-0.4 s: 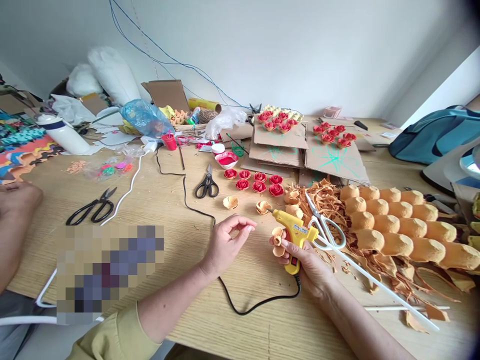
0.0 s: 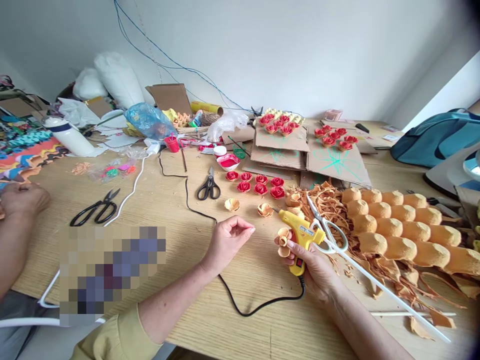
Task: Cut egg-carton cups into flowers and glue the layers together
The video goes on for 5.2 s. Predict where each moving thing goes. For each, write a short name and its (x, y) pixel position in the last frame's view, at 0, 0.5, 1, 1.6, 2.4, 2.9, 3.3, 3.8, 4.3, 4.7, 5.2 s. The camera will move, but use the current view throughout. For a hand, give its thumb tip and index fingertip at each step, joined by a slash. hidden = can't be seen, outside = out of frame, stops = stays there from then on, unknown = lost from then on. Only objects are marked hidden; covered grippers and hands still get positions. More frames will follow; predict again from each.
yellow hot glue gun: (301, 231) (300, 231) (301, 231) (302, 231) (301, 233) (296, 235) (292, 236) (293, 236) (293, 237) (291, 237) (284, 242)
orange egg-carton flower: (283, 242) (283, 243) (283, 243) (286, 244) (281, 249) (277, 250) (273, 250) (273, 249) (272, 253) (269, 249) hidden
left hand: (255, 230)/(251, 233) (255, 227)/(258, 231) (256, 227)/(255, 228) (262, 234)/(256, 236) (266, 249)/(267, 249) (282, 282)/(277, 249) (276, 262)/(272, 252) (276, 262)/(272, 252) (279, 267)/(274, 246) (274, 260)/(269, 248) (274, 260)/(276, 251)
right hand: (287, 242)/(288, 239) (286, 242)/(286, 240) (286, 243)/(286, 240) (289, 243)/(289, 242) (284, 250)/(284, 244) (280, 250)/(279, 247) (278, 251)/(277, 248) (279, 248)/(275, 245) (278, 250)/(275, 253) (277, 252)/(273, 250) (267, 253)/(271, 252)

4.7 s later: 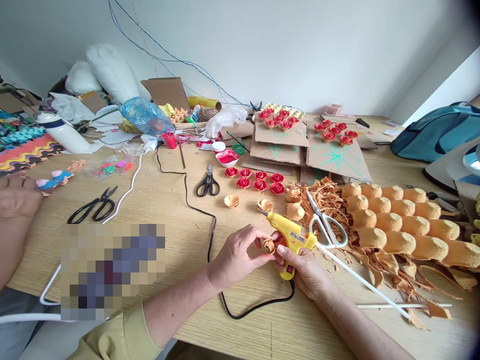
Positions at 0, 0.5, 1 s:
right hand: (277, 247)/(273, 245) (267, 249)/(271, 248) (268, 244)/(273, 246)

